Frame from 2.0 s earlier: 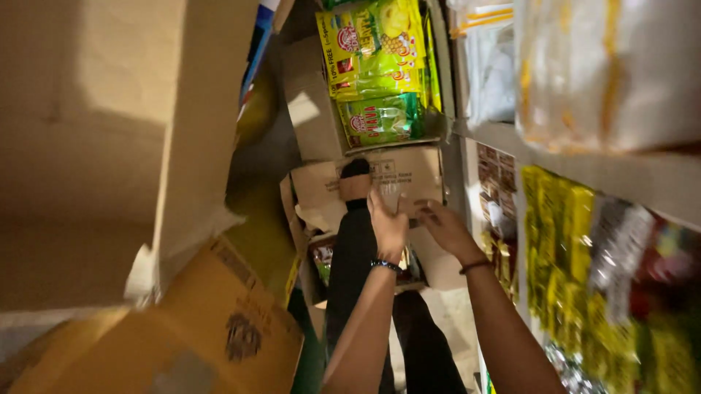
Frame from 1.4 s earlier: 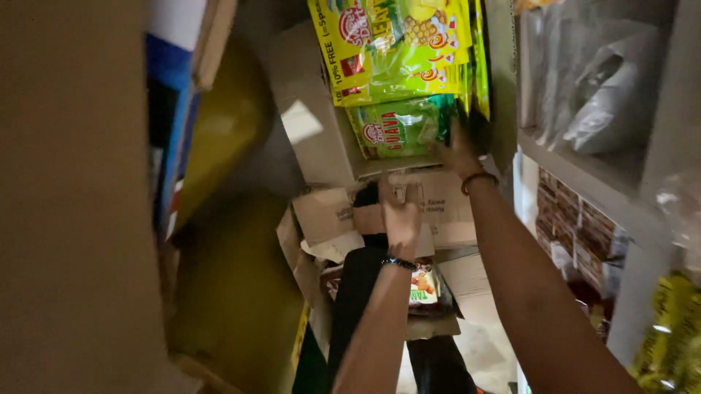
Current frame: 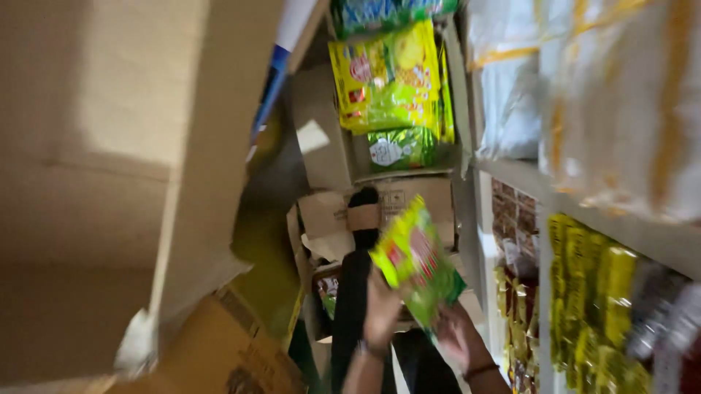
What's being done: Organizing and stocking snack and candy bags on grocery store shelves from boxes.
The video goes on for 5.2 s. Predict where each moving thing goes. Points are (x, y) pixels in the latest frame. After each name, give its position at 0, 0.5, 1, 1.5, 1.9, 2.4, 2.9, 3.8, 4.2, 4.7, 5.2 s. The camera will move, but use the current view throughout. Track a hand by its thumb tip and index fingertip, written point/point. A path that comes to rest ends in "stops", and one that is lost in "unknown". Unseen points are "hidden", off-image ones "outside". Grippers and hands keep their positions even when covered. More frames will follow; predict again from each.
green guava candy bag: (417, 266) outside outside hidden hidden hidden hidden hidden hidden hidden hidden
yellow pineapple candy bags: (386, 77) (386, 77) (386, 77) (386, 77) (386, 77) (386, 77) (386, 77) (386, 77) (386, 77) (368, 84) (390, 179)
left hand: (414, 274)/(396, 252) outside outside unknown
right hand: (444, 300)/(435, 290) outside outside unknown

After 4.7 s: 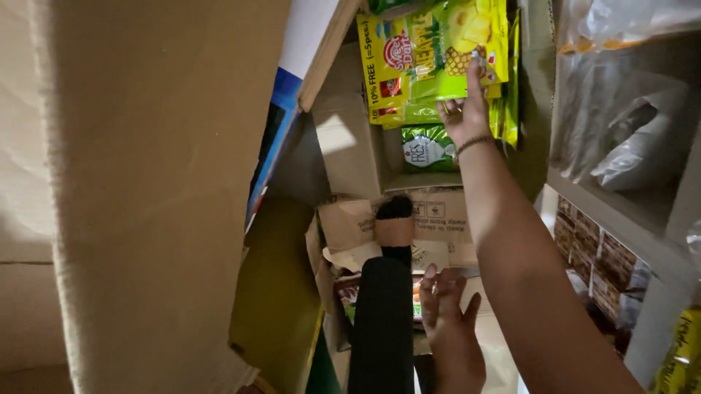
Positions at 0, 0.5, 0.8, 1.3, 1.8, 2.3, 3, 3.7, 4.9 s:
yellow pineapple candy bags: (433, 57) (480, 220) (566, 390) outside hidden hidden hidden hidden hidden
left hand: (444, 277)/(432, 267) (440, 278)/(400, 258) (499, 380)/(504, 320) outside unknown
right hand: (474, 64)/(459, 83) (504, 253)/(518, 230) (623, 365)/(631, 331) outside unknown

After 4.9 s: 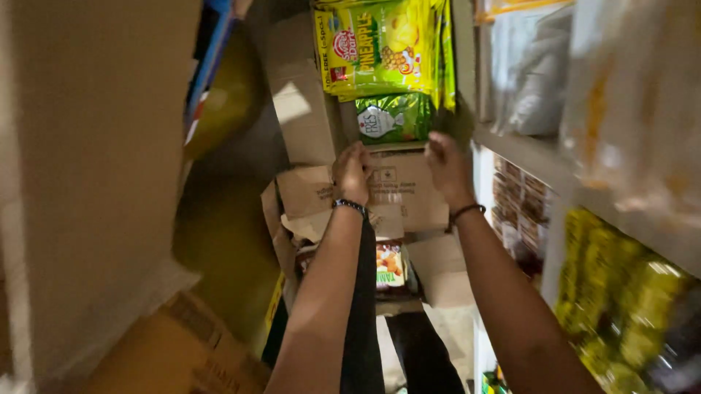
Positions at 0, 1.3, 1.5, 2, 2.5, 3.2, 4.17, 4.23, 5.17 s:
yellow pineapple candy bags: (375, 49) (402, 226) outside hidden hidden hidden hidden hidden hidden
left hand: (357, 147)/(360, 148) (380, 240)/(366, 211) (391, 386)/(385, 331) unknown
right hand: (425, 153)/(429, 140) (466, 267)/(446, 246) outside/(486, 332) outside unknown

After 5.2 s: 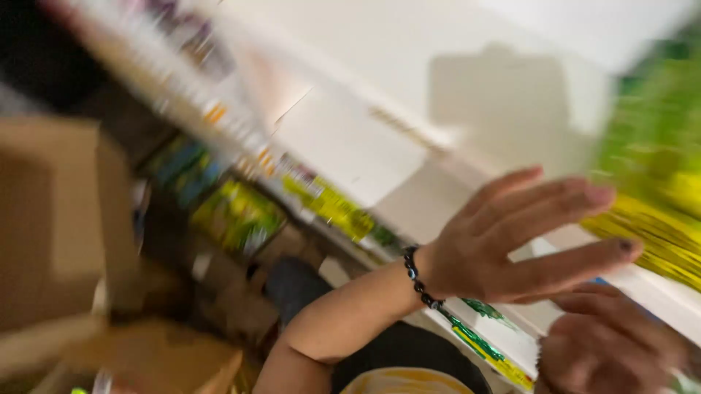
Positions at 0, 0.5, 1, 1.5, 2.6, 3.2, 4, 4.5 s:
yellow pineapple candy bags: (232, 216) (232, 216) (232, 216) (232, 216) (251, 248) (246, 271) (327, 348) (491, 137)
left hand: (589, 270)/(626, 243) (279, 260)/(270, 250) (255, 262)/(253, 262) (256, 256)/(261, 257) (253, 257)/(251, 257) (248, 280)/(244, 279) (328, 355)/(328, 289) (481, 136)/(498, 104)

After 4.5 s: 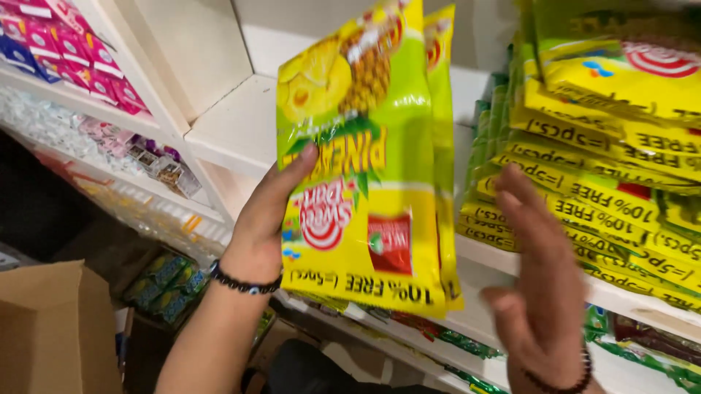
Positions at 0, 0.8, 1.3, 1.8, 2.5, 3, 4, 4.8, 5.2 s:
yellow pineapple candy bags: (361, 164) (622, 59) (667, 49) hidden hidden hidden hidden hidden hidden
yellow pineapple candy bag: (237, 296) (237, 296) (237, 296) (237, 296) (237, 296) (237, 296) (241, 303) (173, 334) (187, 374)
yellow pineapple candy bag: hidden hidden hidden hidden hidden hidden hidden (174, 333) (193, 371)
left hand: (314, 155)/(336, 140) outside outside (447, 189)/(432, 145) (240, 337)/(232, 334) (235, 361)/(234, 360) (253, 330)/(267, 324) (186, 362)/(172, 362) (198, 392)/(161, 365)
right hand: (475, 276)/(514, 198) (665, 175)/outside outside/(697, 104) unknown

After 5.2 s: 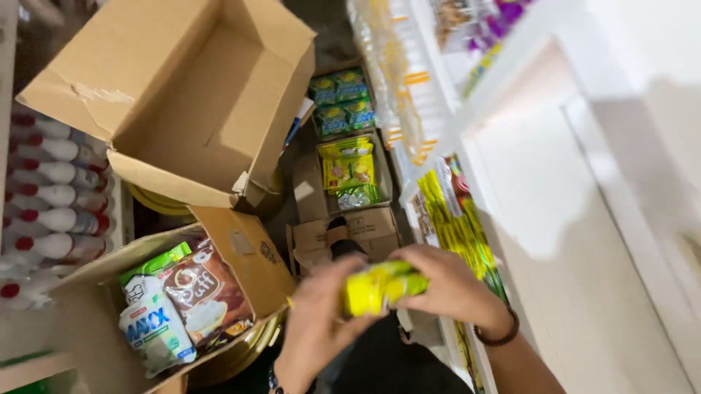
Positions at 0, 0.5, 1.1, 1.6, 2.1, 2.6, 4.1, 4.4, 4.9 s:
yellow pineapple candy bag: (378, 289) (456, 326) (494, 371) outside outside outside hidden hidden hidden
yellow pineapple candy bag: (378, 282) (454, 313) (491, 352) outside outside outside hidden hidden hidden
left hand: (375, 314)/(366, 260) (432, 341)/(405, 289) (480, 389)/(469, 340) (467, 351)/(463, 306) outside outside unknown
right hand: (397, 298)/(392, 258) (494, 293)/(482, 257) (555, 333)/(549, 311) outside outside outside unknown

